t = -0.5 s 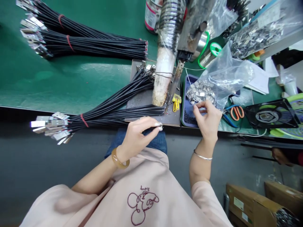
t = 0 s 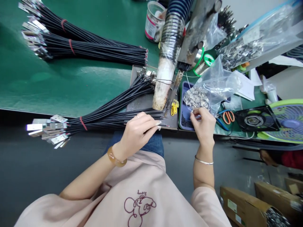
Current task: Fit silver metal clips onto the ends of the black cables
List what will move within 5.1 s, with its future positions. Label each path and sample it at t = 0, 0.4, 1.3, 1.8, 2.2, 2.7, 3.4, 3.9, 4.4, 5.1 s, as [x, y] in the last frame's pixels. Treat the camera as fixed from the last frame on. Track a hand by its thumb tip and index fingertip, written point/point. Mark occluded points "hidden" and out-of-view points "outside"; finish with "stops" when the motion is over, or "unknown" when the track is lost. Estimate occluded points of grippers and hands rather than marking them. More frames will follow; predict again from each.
silver metal clip: [195, 115] [169, 124] [165, 130] [168, 122] [169, 121] [166, 117] stops
thin solder wire: [188, 84] [174, 98] [174, 100] [175, 99] [175, 99] [177, 100] [175, 99] [175, 99] [175, 99] [177, 98]
left hand: [158, 125]/[163, 126] [160, 127]/[157, 138] [163, 131]/[164, 134] [161, 124]/[161, 126] [161, 123]/[160, 128] [161, 120]/[161, 125] [162, 121]/[161, 127] [161, 123]/[164, 127] [159, 120]/[159, 127] [160, 121]/[162, 126]
right hand: [193, 113]/[193, 117] [173, 127]/[173, 128] [167, 128]/[165, 131] [170, 127]/[171, 126] [172, 128]/[174, 127] [167, 126]/[167, 129] [166, 126]/[166, 130] [169, 123]/[168, 126] [167, 122]/[167, 125] [169, 124]/[168, 127]

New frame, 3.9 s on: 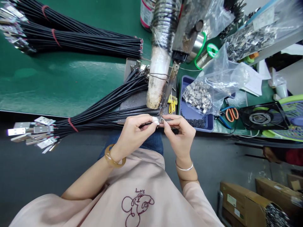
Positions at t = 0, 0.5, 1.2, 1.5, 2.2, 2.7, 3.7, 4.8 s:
silver metal clip: [161, 120] [161, 118] [163, 118] [161, 117] [161, 121] [160, 119] [163, 126] [163, 124]
left hand: [156, 122]/[160, 126] [155, 119]/[154, 127] [156, 120]/[158, 126] [155, 120]/[156, 126] [157, 122]/[157, 124] [157, 121]/[158, 123] [156, 128]/[161, 127] [155, 129]/[156, 131]
right hand: [165, 123]/[164, 126] [163, 122]/[163, 125] [165, 124]/[164, 128] [163, 122]/[162, 126] [164, 125]/[163, 127] [162, 122]/[162, 125] [165, 121]/[167, 124] [173, 124]/[170, 128]

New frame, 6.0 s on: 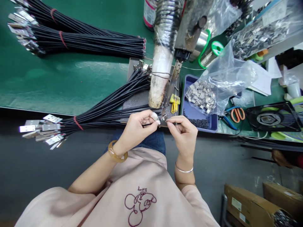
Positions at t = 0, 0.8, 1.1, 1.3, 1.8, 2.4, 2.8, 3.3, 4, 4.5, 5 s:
silver metal clip: [164, 118] [162, 120] [164, 120] [165, 125] [164, 128] [164, 125] [166, 130] [162, 118] [164, 121] [163, 124] [165, 120]
thin solder wire: [175, 95] [175, 95] [176, 95] [178, 95] [178, 96] [187, 84] [184, 85] [178, 94] [177, 95] stops
left hand: [159, 123]/[158, 123] [160, 125]/[157, 125] [160, 125]/[157, 126] [160, 125]/[159, 128] [158, 125]/[153, 134] [159, 129]/[161, 129] [159, 127]/[157, 134] [159, 124]/[158, 122] [161, 126]/[160, 125] [158, 123]/[159, 127] [159, 121]/[159, 123]
right hand: [169, 122]/[168, 123] [165, 123]/[165, 122] [169, 122]/[168, 119] [170, 121]/[167, 117] [169, 125]/[168, 121] [188, 108]/[188, 110] [185, 109]/[185, 110] [170, 121]/[169, 121] [168, 121]/[167, 119] [169, 124]/[166, 120] [171, 125]/[171, 124]

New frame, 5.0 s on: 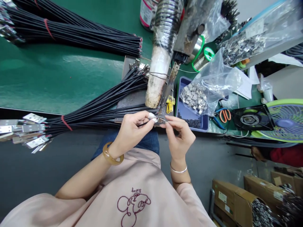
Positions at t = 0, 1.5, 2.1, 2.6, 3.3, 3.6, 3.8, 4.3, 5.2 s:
silver metal clip: hidden hidden hidden hidden [183, 115] [163, 122] [162, 125] [165, 122] [161, 118]
thin solder wire: [173, 98] [190, 93] [187, 82] [186, 84] [181, 91] [170, 96] stops
left hand: [155, 121]/[155, 123] [151, 128]/[154, 129] [148, 121]/[154, 122] [154, 128]/[155, 130] [156, 124]/[155, 125] [156, 125]/[155, 130] [156, 129]/[155, 134] [156, 126]/[157, 128] [154, 123]/[155, 124]
right hand: [167, 125]/[167, 124] [197, 118]/[200, 118] [190, 111]/[190, 113] [189, 112]/[189, 114] [181, 117]/[183, 121] [166, 127]/[166, 126] [166, 125]/[166, 126] [170, 127]/[171, 126] [163, 126]/[164, 127]

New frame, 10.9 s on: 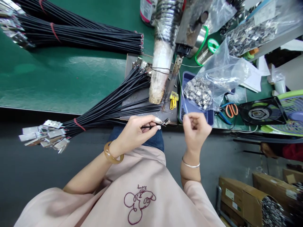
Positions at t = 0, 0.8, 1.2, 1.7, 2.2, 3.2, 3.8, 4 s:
silver metal clip: [167, 121] [165, 118] [165, 117] stops
thin solder wire: [181, 88] [181, 81] [182, 82] [183, 83] [183, 87] [174, 94] [174, 95] [185, 84]
left hand: [159, 127]/[161, 126] [159, 121]/[157, 127] stops
right hand: [183, 115]/[182, 118] [183, 109]/[182, 109] [184, 110]/[183, 111] [189, 109]/[186, 110] [192, 109]/[190, 112] [166, 121]/[163, 121] [173, 119]/[172, 122] [188, 107]/[186, 108]

